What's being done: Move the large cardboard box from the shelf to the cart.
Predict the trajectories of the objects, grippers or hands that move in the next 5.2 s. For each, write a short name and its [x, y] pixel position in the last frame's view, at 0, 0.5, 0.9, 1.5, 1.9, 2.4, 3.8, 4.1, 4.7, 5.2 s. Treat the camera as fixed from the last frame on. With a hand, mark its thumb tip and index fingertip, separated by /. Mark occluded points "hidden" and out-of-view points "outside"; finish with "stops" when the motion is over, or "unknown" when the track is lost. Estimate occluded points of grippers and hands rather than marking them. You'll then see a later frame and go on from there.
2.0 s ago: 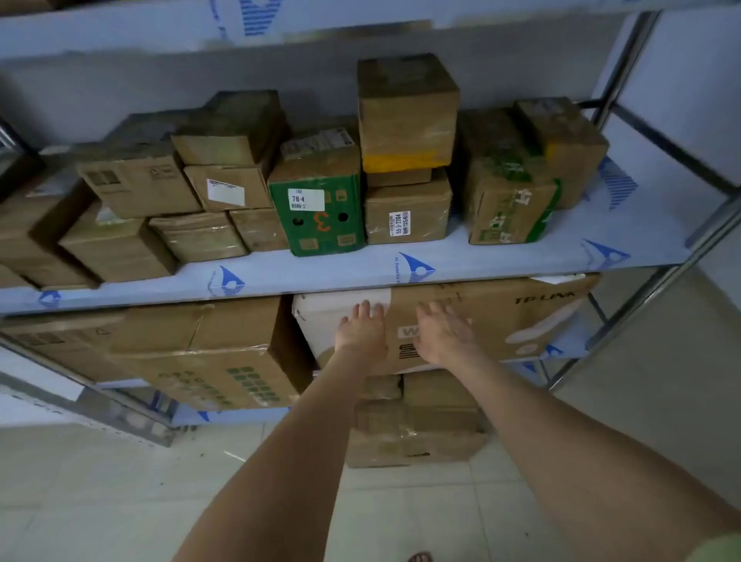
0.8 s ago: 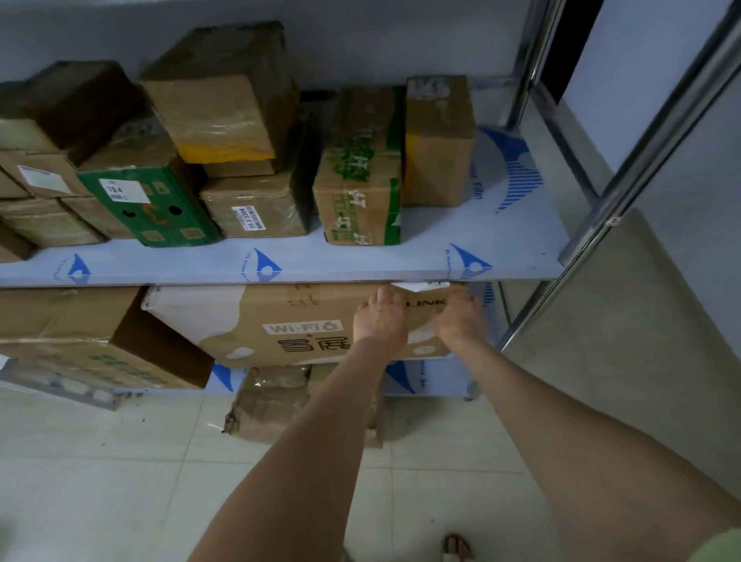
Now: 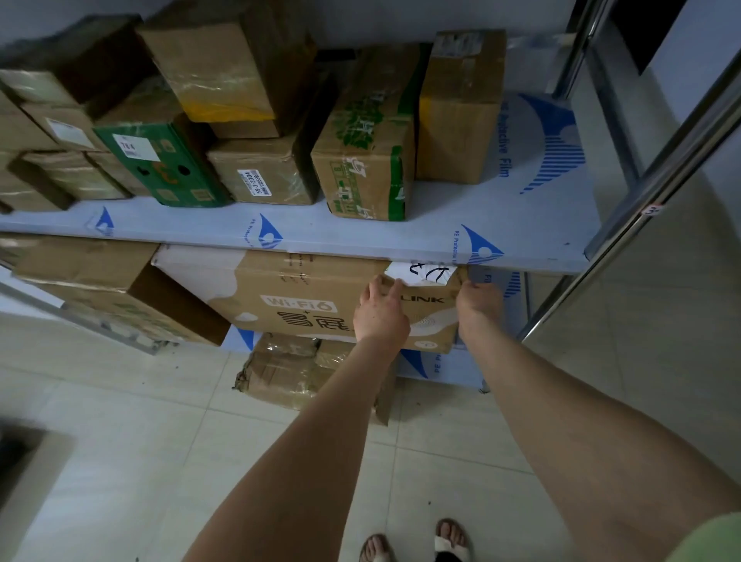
large TP-LINK cardboard box: [315, 301] [316, 304] [319, 306] [314, 312] [321, 316] [330, 329] [335, 339] [337, 337] [334, 348] [334, 373]
left hand: [394, 315]/[402, 282] [396, 312]/[367, 282] [365, 327]/[356, 315] [369, 323]/[358, 294] [348, 349]/[318, 348] [319, 370]/[296, 364] [271, 402]/[258, 403] [271, 386]/[226, 405] [254, 378]/[224, 410] [236, 406]/[213, 429]
right hand: [470, 282]/[462, 295] [458, 282]/[462, 290] [440, 326]/[445, 335] [412, 327]/[432, 306] [392, 382]/[421, 358] [391, 383]/[406, 356] [361, 409]/[385, 387] [394, 329]/[413, 298] [384, 344]/[427, 292] [386, 359]/[433, 338]

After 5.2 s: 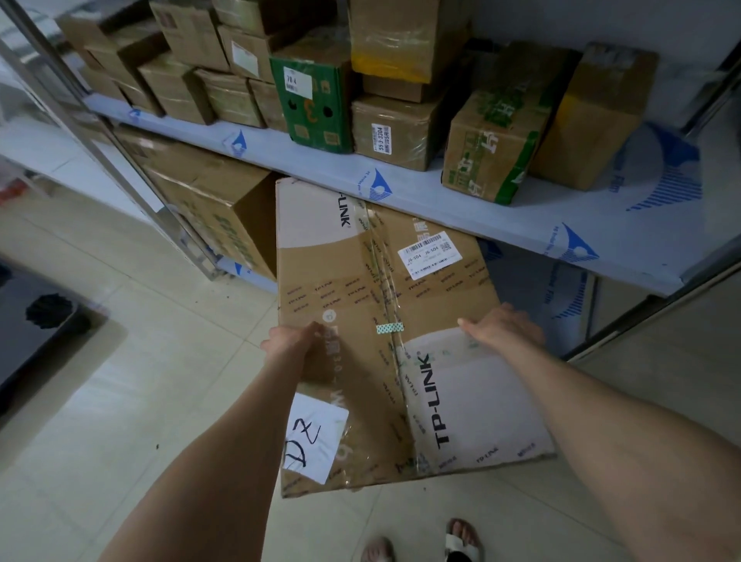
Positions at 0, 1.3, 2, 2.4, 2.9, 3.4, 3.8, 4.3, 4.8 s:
large TP-LINK cardboard box: [391, 330] [375, 342] [369, 350] [369, 350] [368, 356] [362, 402] [317, 450] [115, 501] outside
left hand: [318, 322]/[290, 337] [311, 285]/[293, 291] [301, 307]/[284, 316] [304, 309]/[285, 311] [296, 308]/[279, 315] [281, 347]/[272, 354] [217, 410]/[213, 415] outside outside
right hand: [461, 320]/[506, 316] [430, 298]/[477, 304] [427, 308]/[468, 316] [425, 310]/[466, 313] [423, 318]/[466, 322] [417, 366]/[454, 371] [375, 404]/[414, 399] [177, 430]/[237, 408] outside

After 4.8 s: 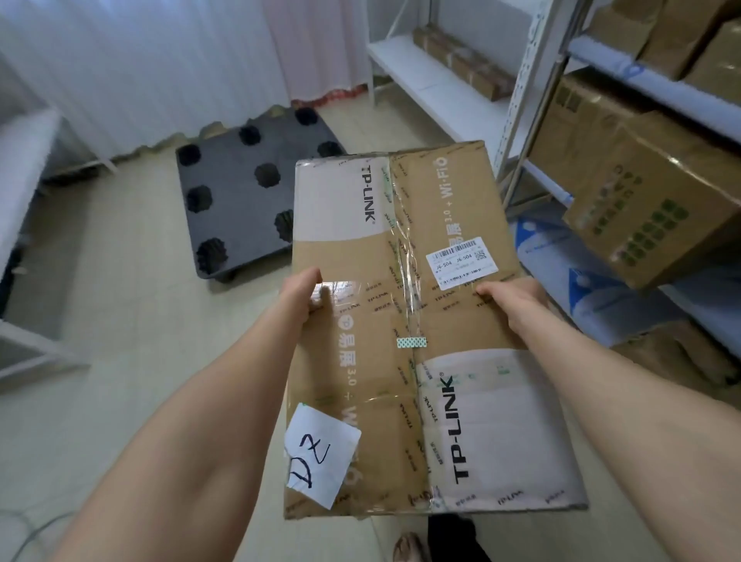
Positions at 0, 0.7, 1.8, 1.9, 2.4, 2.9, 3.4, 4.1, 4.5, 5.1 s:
large TP-LINK cardboard box: [411, 322] [284, 211] [220, 123] [217, 119] [189, 106] [165, 109] [122, 109] [141, 101] [169, 108] [188, 116]
left hand: [320, 284]/[317, 287] [207, 212]/[205, 205] [162, 121]/[164, 115] [160, 116]/[162, 112] [137, 101]/[138, 96] [114, 107]/[114, 105] [76, 99]/[82, 101] [107, 92]/[112, 92] [138, 104]/[142, 105] [160, 115]/[161, 117]
right hand: [471, 286]/[497, 289] [318, 176]/[342, 179] [247, 104]/[265, 105] [244, 98]/[261, 101] [219, 88]/[235, 90] [192, 86]/[207, 89] [150, 89]/[169, 93] [164, 84]/[181, 89] [189, 90]/[204, 93] [202, 107]/[220, 102]

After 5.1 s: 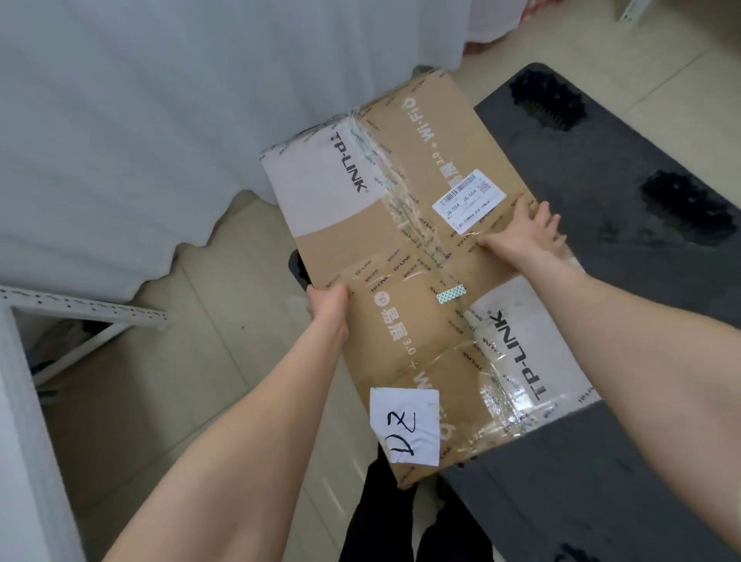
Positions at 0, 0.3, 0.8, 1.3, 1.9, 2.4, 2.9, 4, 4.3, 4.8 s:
large TP-LINK cardboard box: [438, 276] [443, 275] [443, 275] [446, 271] [458, 305] [461, 285] [463, 281] [468, 280] [471, 282] [477, 306]
left hand: [347, 293]/[327, 279] [370, 340]/[348, 335] [381, 363]/[360, 367] [395, 377]/[360, 386] [443, 422]/[396, 445] [430, 391]/[384, 399] [441, 393]/[383, 402] [453, 394]/[400, 397] [466, 402]/[410, 399] [527, 480]/[459, 444]
right hand: [478, 237]/[529, 198] [465, 296]/[490, 255] [476, 312]/[493, 266] [525, 308]/[559, 257] [535, 315]/[547, 261] [554, 300]/[588, 255] [551, 317]/[562, 257] [559, 335]/[562, 267] [555, 349]/[552, 285] [615, 424]/[606, 344]

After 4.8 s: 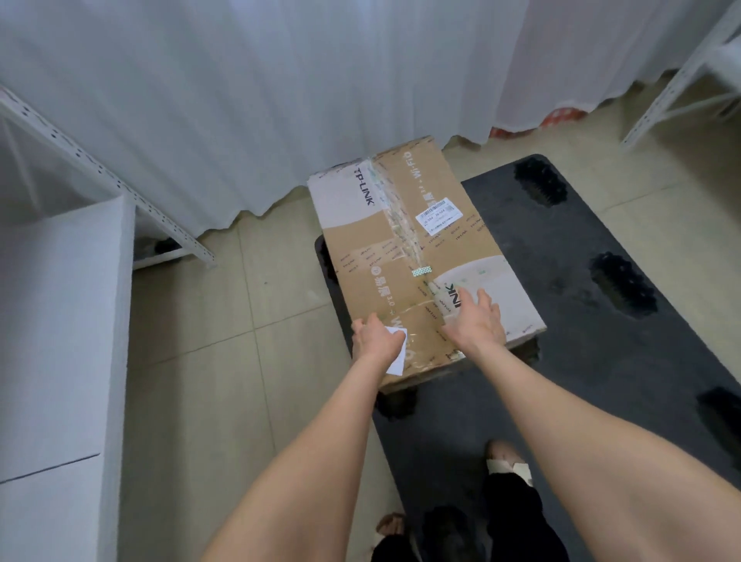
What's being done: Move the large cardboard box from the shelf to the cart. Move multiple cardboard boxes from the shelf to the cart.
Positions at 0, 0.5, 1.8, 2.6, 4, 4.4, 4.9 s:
left hand: [396, 332]/[372, 318] [512, 402]/[483, 359] unknown
right hand: [452, 322]/[464, 285] [562, 418]/[602, 384] unknown

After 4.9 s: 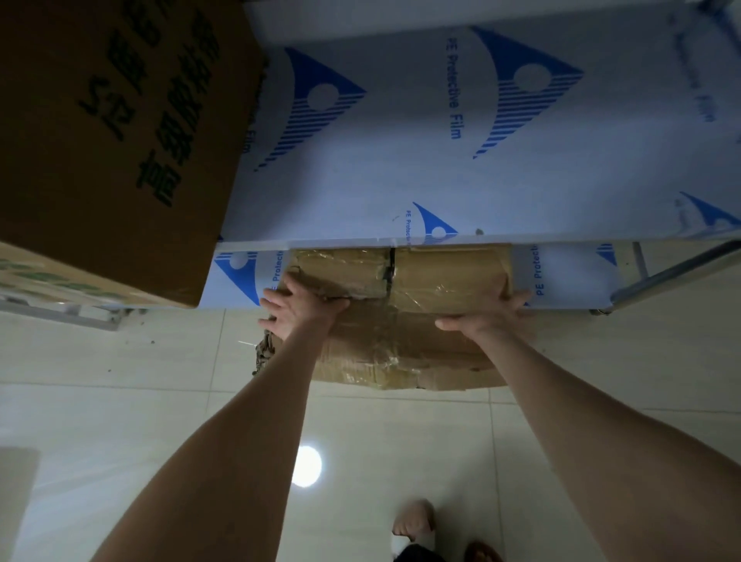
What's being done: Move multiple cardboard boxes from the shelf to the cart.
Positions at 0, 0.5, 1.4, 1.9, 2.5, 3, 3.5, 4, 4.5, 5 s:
worn taped brown cardboard box: [390, 313] [396, 345] [403, 398] [406, 398] [392, 483] outside outside outside outside outside
left hand: [351, 302]/[284, 275] [340, 366]/[281, 367] [327, 360]/[288, 360] [331, 363]/[297, 360] [278, 470]/[257, 476] outside outside unknown
right hand: [436, 325]/[506, 270] [449, 385]/[525, 350] [468, 404]/[529, 394] [467, 381]/[523, 374] [447, 458]/[503, 442] outside/[378, 513] outside outside outside outside

